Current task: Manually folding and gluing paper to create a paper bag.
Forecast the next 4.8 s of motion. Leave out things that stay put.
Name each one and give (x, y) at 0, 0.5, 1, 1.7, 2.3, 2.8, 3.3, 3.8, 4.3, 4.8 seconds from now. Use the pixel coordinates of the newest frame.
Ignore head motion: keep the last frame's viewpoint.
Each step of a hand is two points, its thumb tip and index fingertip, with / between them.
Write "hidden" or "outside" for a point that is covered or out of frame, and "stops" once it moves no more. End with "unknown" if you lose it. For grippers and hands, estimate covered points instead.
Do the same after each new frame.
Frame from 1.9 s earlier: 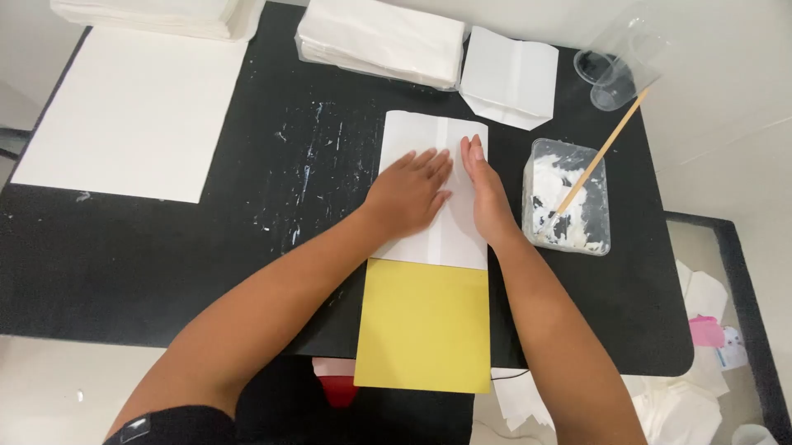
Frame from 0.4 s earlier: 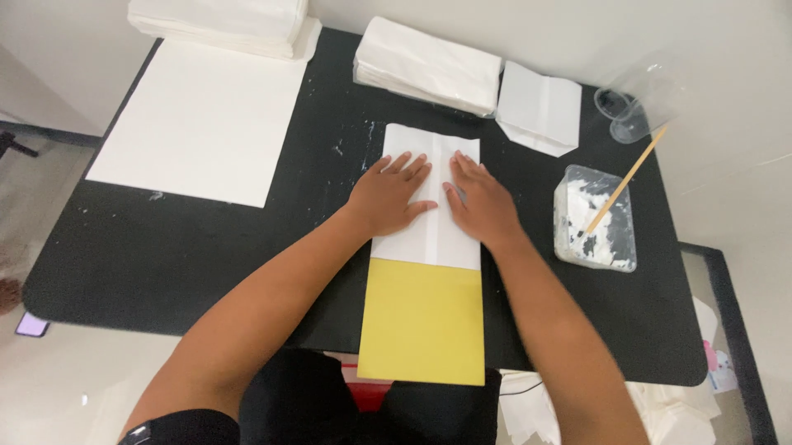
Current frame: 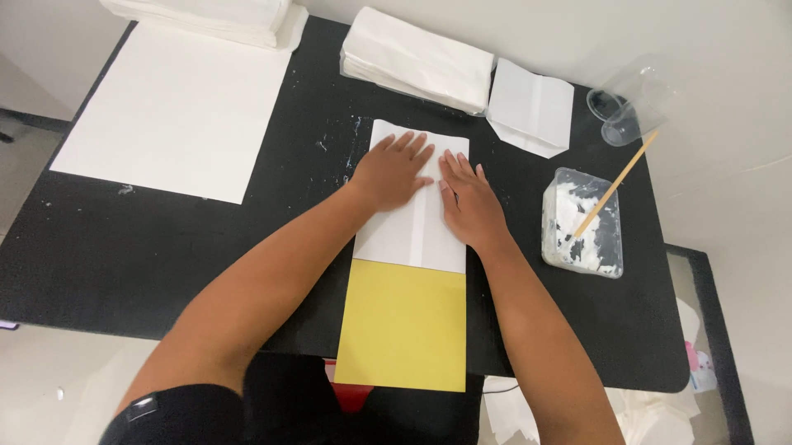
left hand: (433, 179)/(432, 149) (409, 281)/(422, 249) (438, 178)/(436, 147) (396, 171)/(390, 150) (387, 163)/(384, 152) (392, 166)/(385, 148) (395, 167)/(398, 145) (406, 168)/(411, 154) (414, 192)/(423, 177) (424, 210)/(430, 198)
right hand: (442, 182)/(439, 159) (443, 181)/(439, 159) (444, 182)/(440, 159) (458, 167)/(457, 165) (449, 172)/(453, 168) (448, 171)/(457, 166) (446, 171)/(456, 158) (445, 175)/(448, 158) (449, 189)/(438, 172) (452, 195)/(439, 170)

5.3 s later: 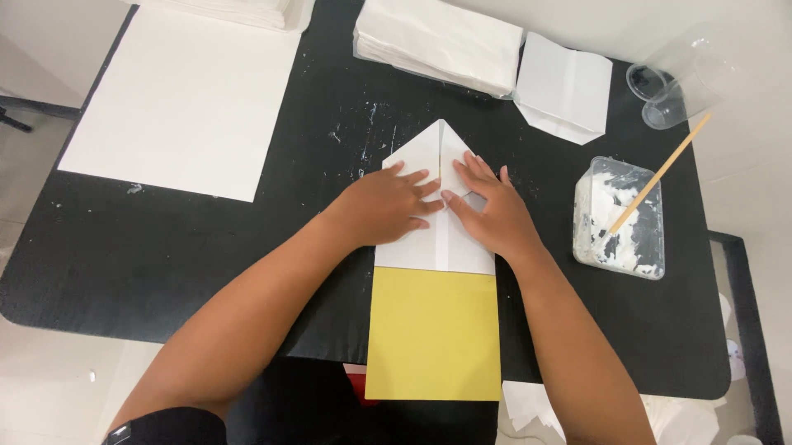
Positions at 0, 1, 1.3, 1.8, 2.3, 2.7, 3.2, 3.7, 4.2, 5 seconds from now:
left hand: (429, 226)/(442, 206) (450, 215)/(458, 142) (444, 218)/(460, 142) (441, 221)/(458, 143) (442, 222)/(458, 146) (440, 226)/(461, 143) (435, 254)/(443, 202) (408, 198)/(419, 166) (412, 195)/(424, 183) (421, 204)/(421, 190)
right hand: (443, 194)/(453, 163) (434, 216)/(459, 160) (458, 187)/(484, 152) (479, 171)/(515, 137) (452, 183)/(489, 146) (439, 208)/(476, 157) (439, 209)/(475, 157) (433, 224)/(473, 160) (442, 214)/(435, 196) (440, 204)/(433, 205)

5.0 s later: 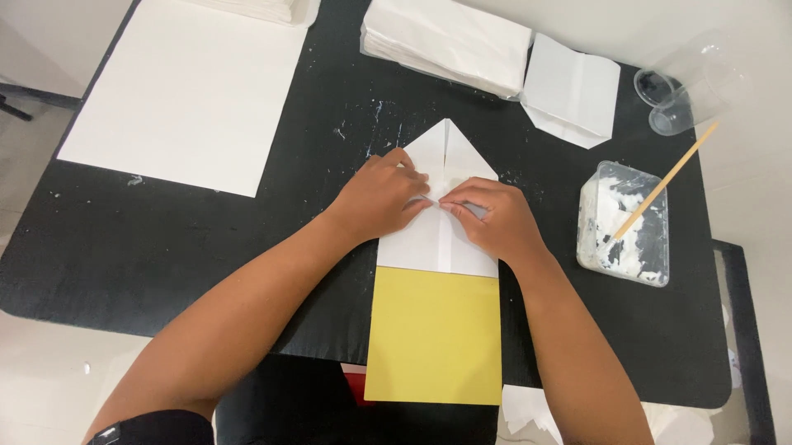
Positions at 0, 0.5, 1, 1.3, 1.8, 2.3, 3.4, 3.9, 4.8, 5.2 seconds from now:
white paper bag wrapped around yellow card: (438, 252) (438, 269) (435, 274) (435, 275) (436, 274) (437, 285) (445, 328) (446, 330) (453, 319) (452, 324)
left hand: (425, 204)/(425, 190) (430, 214)/(431, 197) (424, 202)/(428, 195) (427, 204)/(430, 198) (431, 208)/(429, 172) (434, 207)/(415, 178) (449, 207)/(440, 197) (445, 201)/(445, 196) (428, 193)/(436, 178) (435, 201)/(442, 192)
right hand: (445, 205)/(438, 206) (450, 211)/(442, 209) (449, 187)/(448, 181) (449, 190)/(446, 183) (465, 193)/(494, 183) (462, 187)/(491, 182) (427, 237)/(439, 200) (424, 242)/(434, 200) (444, 225)/(456, 187) (437, 233)/(446, 191)

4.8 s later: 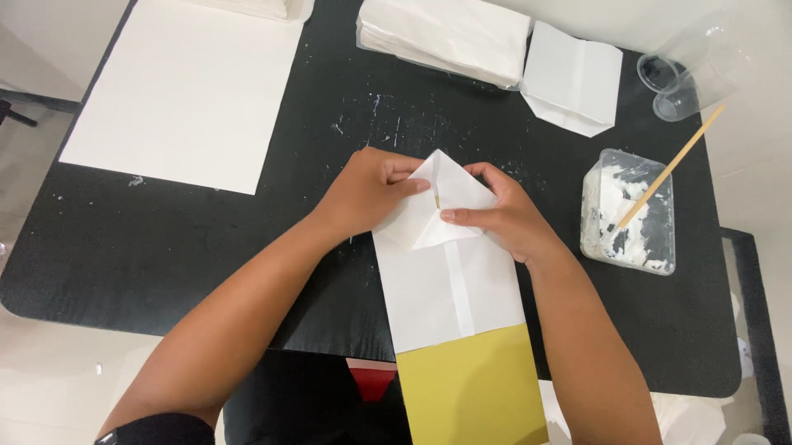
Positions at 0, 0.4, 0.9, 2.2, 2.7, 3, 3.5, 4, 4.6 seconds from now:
left hand: (426, 186)/(433, 170) (433, 194)/(441, 184) (436, 200)/(452, 186) (444, 179)/(461, 173) (425, 173)/(440, 155) (442, 199)/(447, 167) (442, 196)/(441, 175) (434, 181)/(449, 189) (435, 205)/(437, 188)
right hand: (442, 217)/(455, 179) (436, 226)/(445, 183) (431, 225)/(438, 182) (442, 215)/(453, 169) (449, 206)/(464, 167) (440, 216)/(453, 170) (436, 224)/(446, 176) (447, 214)/(458, 165) (449, 196)/(460, 166)

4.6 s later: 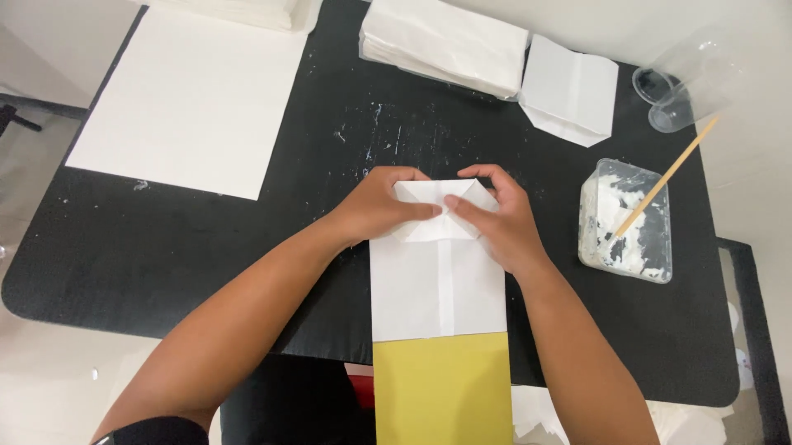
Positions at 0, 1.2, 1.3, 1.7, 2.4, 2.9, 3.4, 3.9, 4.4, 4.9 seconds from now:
white paper bag wrapped around yellow card: (439, 315) (435, 310) (435, 309) (437, 302) (438, 285) (438, 282) stops
long wooden glue brush: (665, 180) (665, 180) (665, 180) (665, 180) (665, 180) (664, 181) (783, 178) (785, 164) (767, 181) (707, 169)
left hand: (436, 212)/(437, 195) (437, 205)/(431, 192) (435, 199)/(432, 190) (434, 179)/(417, 160) (420, 215)/(418, 188) (425, 210)/(424, 183) (428, 210)/(426, 184) stops
right hand: (449, 203)/(460, 174) (448, 202)/(468, 164) (447, 202)/(469, 163) (460, 190)/(479, 153) (676, 122)/(657, 134) (655, 173)/(667, 177) outside (767, 166)/(759, 158) (788, 170)/outside (722, 153)/(736, 148)

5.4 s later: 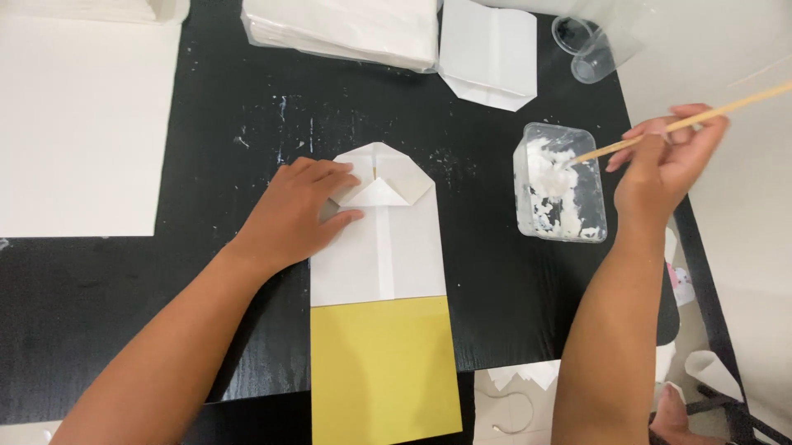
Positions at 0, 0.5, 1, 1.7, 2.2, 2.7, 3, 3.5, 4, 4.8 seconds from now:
long wooden glue brush: (681, 125) (686, 128) (679, 147) (570, 144) (535, 174) (517, 179) (515, 177) (530, 176) stops
left hand: (357, 215)/(355, 181) (357, 216)/(356, 183) (364, 216)/(363, 185) (387, 226)/(396, 231) (388, 254)/(404, 244) (396, 258)/(409, 244) (399, 263)/(408, 245) (413, 271)/(415, 242) (404, 271)/(414, 249) (387, 263)/(374, 250)
right hand: (659, 128)/(674, 117) (669, 127)/(684, 116) (705, 136)/(719, 126) (564, 133)/(571, 138) (492, 175)/(501, 174) (467, 183)/(476, 179) (464, 182)/(473, 178) (476, 182)/(484, 178) (472, 183)/(478, 176) (477, 191)/(482, 179)

